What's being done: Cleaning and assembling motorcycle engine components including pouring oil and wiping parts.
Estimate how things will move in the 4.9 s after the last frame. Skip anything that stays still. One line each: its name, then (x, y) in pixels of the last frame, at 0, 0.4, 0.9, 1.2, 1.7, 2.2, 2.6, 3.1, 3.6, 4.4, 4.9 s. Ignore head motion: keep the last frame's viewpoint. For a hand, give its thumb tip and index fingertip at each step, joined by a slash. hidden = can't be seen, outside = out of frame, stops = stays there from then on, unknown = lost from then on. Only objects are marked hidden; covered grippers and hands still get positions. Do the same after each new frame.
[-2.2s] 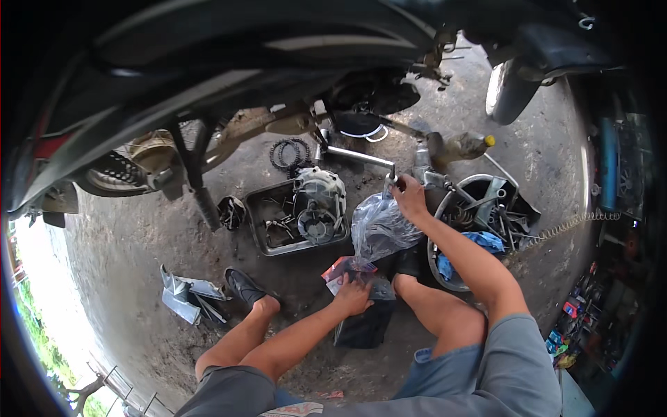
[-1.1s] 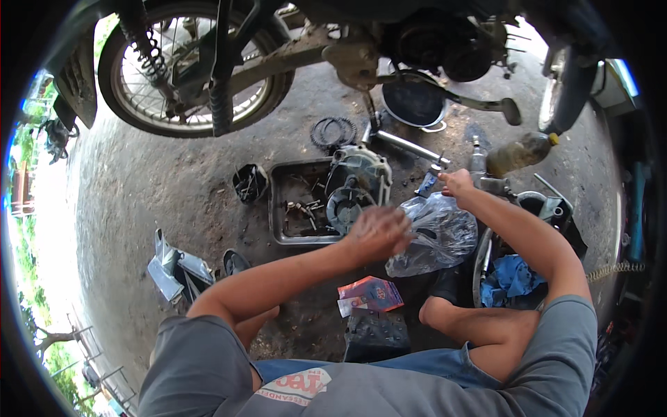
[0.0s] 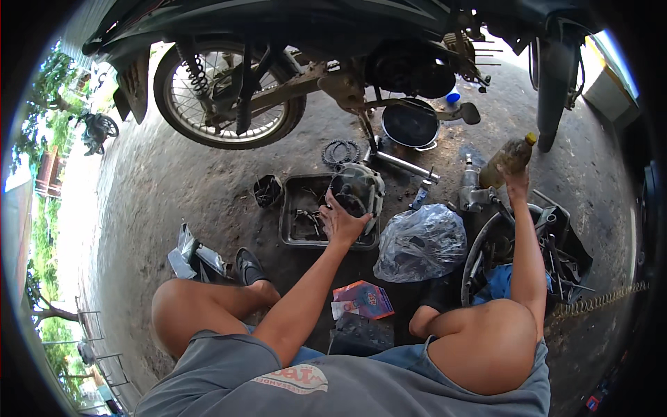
grey metal engine cover: (355, 194) (353, 189) (311, 182) (304, 186) (314, 190) (320, 191) (325, 188) (331, 195) (337, 196) (340, 194) (329, 194)
dirty plastic bottle with yellow cap: (508, 162) (557, 158) (430, 185) (413, 199) (409, 213) (412, 200) (412, 207) (402, 196) (398, 182) (426, 168) (425, 176)
left hand: (368, 218)/(327, 191) (353, 207)/(323, 187) (278, 202)/(299, 188) (271, 208)/(294, 187) (284, 210)/(307, 192) (287, 210)/(310, 190) (298, 206)/(317, 193) (299, 211)/(325, 195) (315, 206)/(337, 196) (305, 201)/(329, 195) (302, 197)/(314, 189)
right hand: (497, 169)/(514, 155) (543, 163)/(571, 155) (440, 208)/(448, 138) (422, 226)/(408, 176) (418, 228)/(395, 194) (416, 205)/(397, 182) (417, 208)/(396, 187) (399, 208)/(373, 178) (394, 206)/(366, 173) (420, 181)/(409, 156) (413, 178)/(403, 163)

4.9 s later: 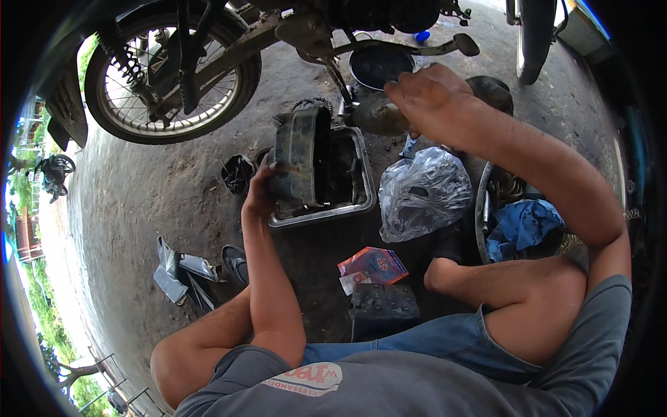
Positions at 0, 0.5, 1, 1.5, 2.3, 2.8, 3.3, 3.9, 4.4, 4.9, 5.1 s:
grey metal engine cover: (302, 156) (289, 148) (285, 143) (276, 139) (277, 146) (277, 143) (280, 144) (288, 146) (307, 151) (314, 149) (320, 147)
dirty plastic bottle with yellow cap: (429, 106) (428, 105) (421, 137) (425, 130) (430, 118) (433, 109) (442, 101) (425, 143) (434, 100) (426, 104) (437, 86)
left hand: (270, 168)/(282, 155) (267, 163)/(269, 139) (262, 163)/(263, 135) (254, 152)/(258, 134) (254, 141)/(267, 144) (242, 144)/(256, 145) (248, 151)/(261, 152) (245, 165)/(268, 150) (278, 165)/(303, 145) (290, 166)/(318, 149) (288, 161)/(320, 144)
right hand: (414, 112)/(398, 94) (409, 115)/(386, 84) (411, 166)/(390, 131) (403, 152)/(386, 126) (403, 130)/(388, 118) (400, 114)/(392, 109) (419, 107)/(403, 91) (402, 152)/(396, 143) (403, 114)/(401, 105) (404, 124)/(382, 90) (415, 98)/(409, 83)

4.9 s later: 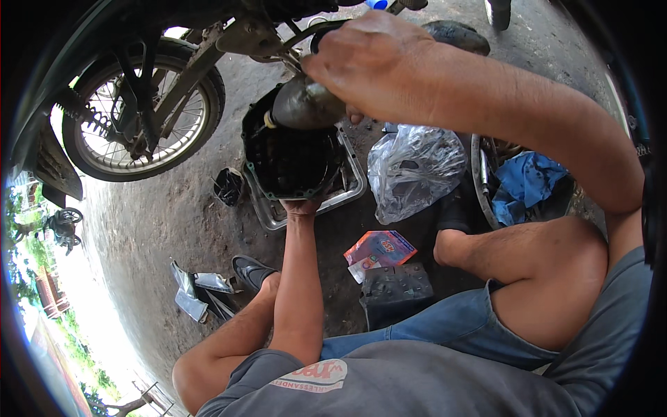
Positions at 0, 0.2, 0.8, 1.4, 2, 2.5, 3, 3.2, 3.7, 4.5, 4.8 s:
grey metal engine cover: (292, 146) (296, 143) (278, 151) (277, 153) (274, 153) (269, 152) (261, 146) (257, 143) (253, 140) (255, 139) (266, 145)
dirty plastic bottle with yellow cap: (375, 74) (384, 52) (404, 52) (397, 53) (406, 58) (406, 59) (404, 81) (398, 90) (394, 106) (401, 109) (402, 91)
left hand: (272, 168)/(296, 145) (268, 165)/(296, 140) (240, 182)/(259, 163) (240, 182)/(257, 165) (243, 177)/(257, 165) (239, 183)/(244, 154) (230, 185)/(236, 154) (232, 184)/(233, 147) (231, 177)/(222, 135) (228, 171)/(242, 158) (239, 172)/(254, 162)
right hand: (358, 101)/(322, 73) (363, 71)/(353, 57) (377, 59)/(347, 40) (372, 60)/(328, 39) (389, 70)/(357, 51) (386, 70)/(352, 47) (375, 95)/(359, 87) (373, 108)/(363, 99) (367, 129)/(354, 122) (391, 139)/(372, 130) (375, 113)/(345, 101)

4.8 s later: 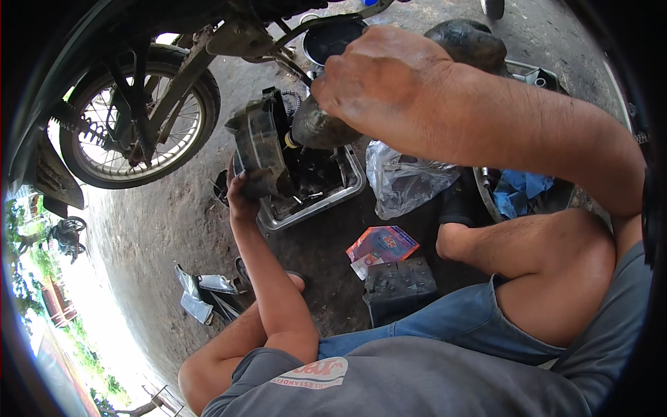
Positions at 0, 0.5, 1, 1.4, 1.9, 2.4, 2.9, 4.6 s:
grey metal engine cover: (263, 145) (270, 148) (272, 149) (268, 150) (258, 144) (251, 140) (245, 140) (266, 154)
dirty plastic bottle with yellow cap: (393, 84) (396, 56) (405, 43) (406, 41) (399, 70) (395, 86) (394, 112) (400, 104)
left hand: (237, 174)/(252, 163) (246, 178)/(249, 155) (249, 180)/(249, 150) (240, 185)/(242, 153) (234, 186)/(232, 144) (229, 185)/(221, 137) (226, 184)/(214, 137) (243, 189)/(262, 158)
right hand: (367, 108)/(335, 98) (372, 64)/(361, 54) (386, 66)/(387, 61) (384, 63)/(384, 54) (379, 88)/(345, 72) (364, 105)/(345, 96) (360, 138)/(349, 134) (392, 129)/(353, 112)

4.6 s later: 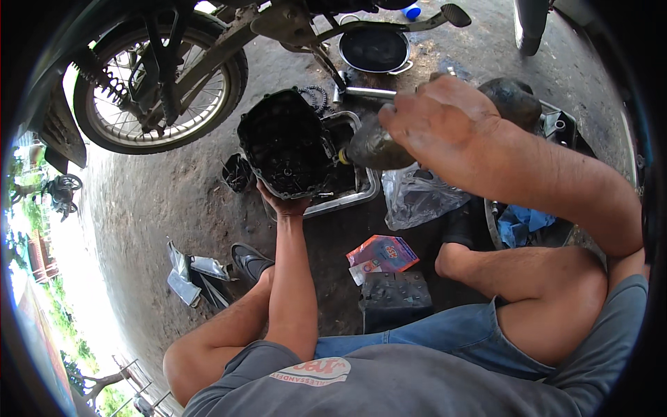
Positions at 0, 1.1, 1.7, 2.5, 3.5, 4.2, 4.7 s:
grey metal engine cover: (286, 145) (293, 140) (293, 136) (305, 145) (297, 142) (289, 135) (299, 141)
dirty plastic bottle with yellow cap: (442, 124) (435, 110) (431, 74) (426, 70) (430, 75) (518, 81) (500, 54)
left hand: (256, 176)/(280, 148) (250, 164)/(272, 146) (258, 148)/(277, 144) (266, 157)/(285, 148) (257, 155)/(276, 149) (274, 144)/(258, 127) (291, 151)/(267, 132)
right hand: (429, 145)/(396, 122) (417, 124)/(401, 109) (411, 81)/(396, 64) (400, 75)/(391, 70) (413, 87)/(393, 60) (512, 84)/(525, 65) (496, 61)/(507, 47)

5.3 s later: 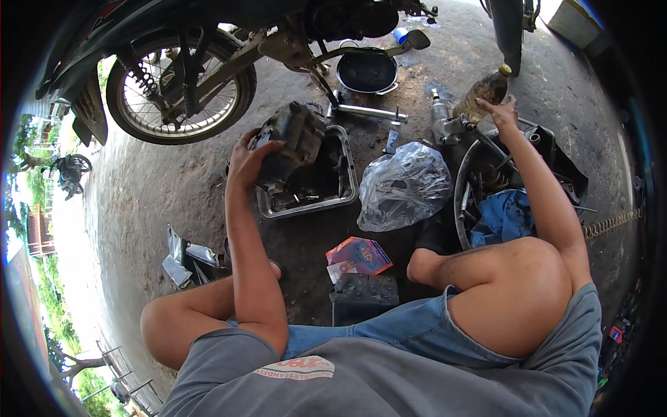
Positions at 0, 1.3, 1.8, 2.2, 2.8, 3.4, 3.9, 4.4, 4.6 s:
grey metal engine cover: (289, 145) (281, 147) (281, 147) (285, 144) (285, 145) (274, 137) (254, 118) (268, 141) (277, 149)
blue rag: (503, 217) (503, 217) (503, 217) (503, 217) (507, 218) (525, 205) (459, 201) (316, 255) (319, 259)
left hand: (278, 145)/(262, 133) (260, 150)/(262, 139) (261, 150)/(264, 138) (257, 152)/(270, 148) (250, 168)/(272, 148) (242, 143)/(263, 142) (229, 103)/(250, 110) (253, 131)/(256, 128) (257, 147)/(253, 126)
right hand: (478, 101)/(503, 96) (386, 198)/(384, 188) (392, 201)/(389, 190) (416, 167)/(417, 154) (443, 274)/(441, 268) (455, 249)/(457, 242) (392, 166)/(380, 146) (293, 229)/(296, 229) (293, 237)/(298, 234)

